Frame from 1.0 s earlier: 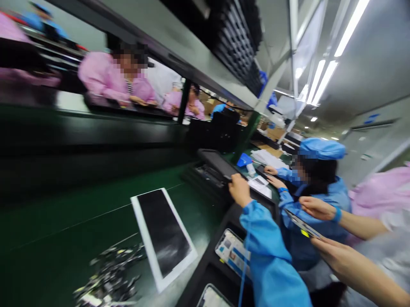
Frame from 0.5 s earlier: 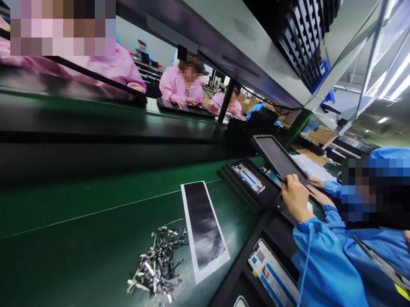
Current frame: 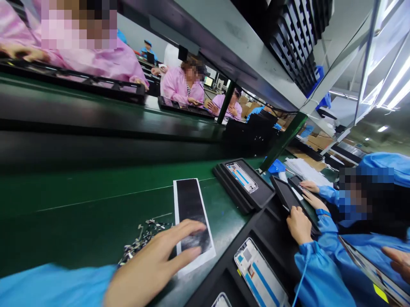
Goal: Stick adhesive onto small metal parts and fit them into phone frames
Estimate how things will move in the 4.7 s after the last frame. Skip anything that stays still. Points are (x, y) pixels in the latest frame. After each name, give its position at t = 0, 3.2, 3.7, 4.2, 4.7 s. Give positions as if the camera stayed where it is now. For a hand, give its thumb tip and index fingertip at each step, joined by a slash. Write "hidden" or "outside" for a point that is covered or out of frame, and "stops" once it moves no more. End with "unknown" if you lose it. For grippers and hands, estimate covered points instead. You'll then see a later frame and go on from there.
empty black foam tray: (292, 203) (267, 194) stops

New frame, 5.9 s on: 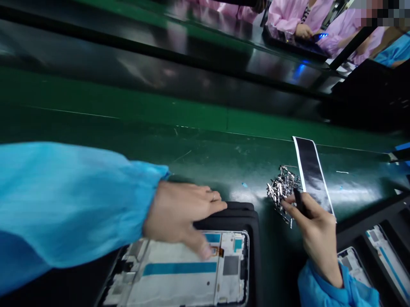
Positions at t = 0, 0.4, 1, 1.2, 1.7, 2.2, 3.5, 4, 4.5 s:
black tweezers: (299, 202) (306, 203) (302, 203) (307, 204) (301, 235) (316, 222) hidden outside (372, 231)
small metal part: hidden hidden hidden (286, 193) (285, 207) (282, 214) (306, 222) hidden hidden
left hand: (215, 251)/(229, 203) (284, 197)/(283, 201) (287, 196)/(289, 195) (285, 186)/(288, 188) (287, 202)/(288, 209) (279, 211)/(282, 218) (306, 228)/(308, 235) (311, 233)/(308, 239) (307, 228)/(318, 223)
right hand: (285, 203)/(287, 207) (288, 198)/(287, 198) (287, 197)/(286, 197) (293, 196)/(287, 198) (291, 223)/(293, 206) (293, 218)/(289, 217) unknown

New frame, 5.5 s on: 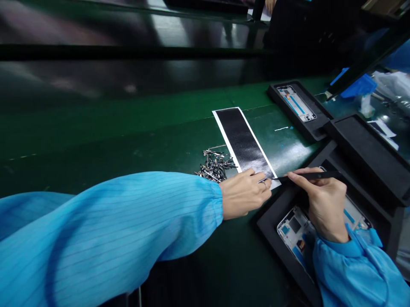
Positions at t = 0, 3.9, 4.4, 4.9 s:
black tweezers: (309, 176) (306, 241) (307, 236) (307, 237)
left hand: (250, 203)/(264, 193) outside outside outside
right hand: (290, 172)/(293, 175) (281, 120)/(272, 120) (283, 127)/(277, 122) (282, 126)/(276, 122)

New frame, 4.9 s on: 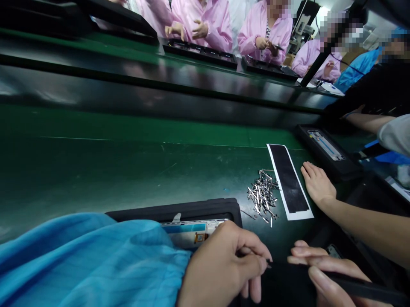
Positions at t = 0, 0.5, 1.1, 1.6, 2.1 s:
black tweezers: (333, 280) (337, 284) (304, 284) outside hidden
small metal part: (268, 263) (266, 262) (267, 275) (259, 276) (215, 258)
left hand: (266, 265)/(276, 278) (259, 263)/(268, 276) (264, 275)/(277, 261) (266, 288)/outside (210, 251)/(210, 290)
right hand: (319, 170)/(313, 165) (320, 169)/(313, 165) (272, 281)/(264, 284) (284, 298)/outside (245, 276)/(232, 275)

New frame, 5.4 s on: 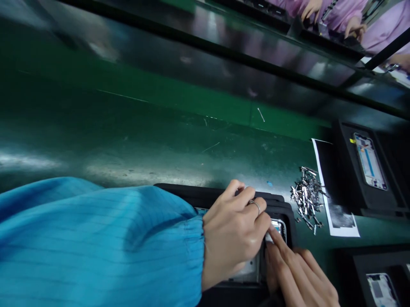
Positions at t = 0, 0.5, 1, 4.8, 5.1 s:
black tweezers: hidden hidden hidden (386, 279) (383, 288)
small metal part: hidden hidden hidden (332, 249) (341, 252)
left hand: (260, 219)/(256, 233) (276, 227)/(264, 242) (267, 217)/(256, 231) (336, 247)/(335, 254) (359, 255)/(350, 265)

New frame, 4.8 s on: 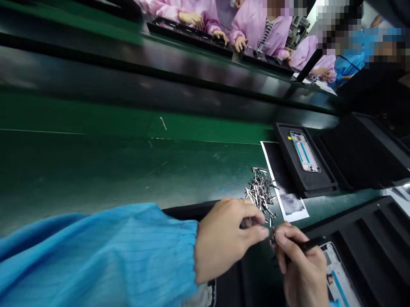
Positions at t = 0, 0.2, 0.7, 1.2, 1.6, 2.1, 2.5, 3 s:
black tweezers: (307, 246) (306, 255) (305, 264) outside (326, 218) (327, 218) (327, 218) (344, 222)
small metal part: (272, 235) (273, 234) (272, 248) hidden hidden hidden hidden hidden
left hand: (265, 232)/(266, 238) (277, 232)/(273, 244) (281, 237)/(275, 245) (283, 222)/(282, 232) (276, 241)/(283, 226) (276, 240)/(282, 227) (278, 239)/(282, 228) (291, 221)/(291, 226)
right hand: (278, 232)/(274, 244) (278, 239)/(273, 250) (276, 247)/(269, 265) (388, 253)/(375, 242) (308, 214)/(307, 216) (309, 211)/(306, 216) (309, 212)/(308, 217) (324, 216)/(325, 220)

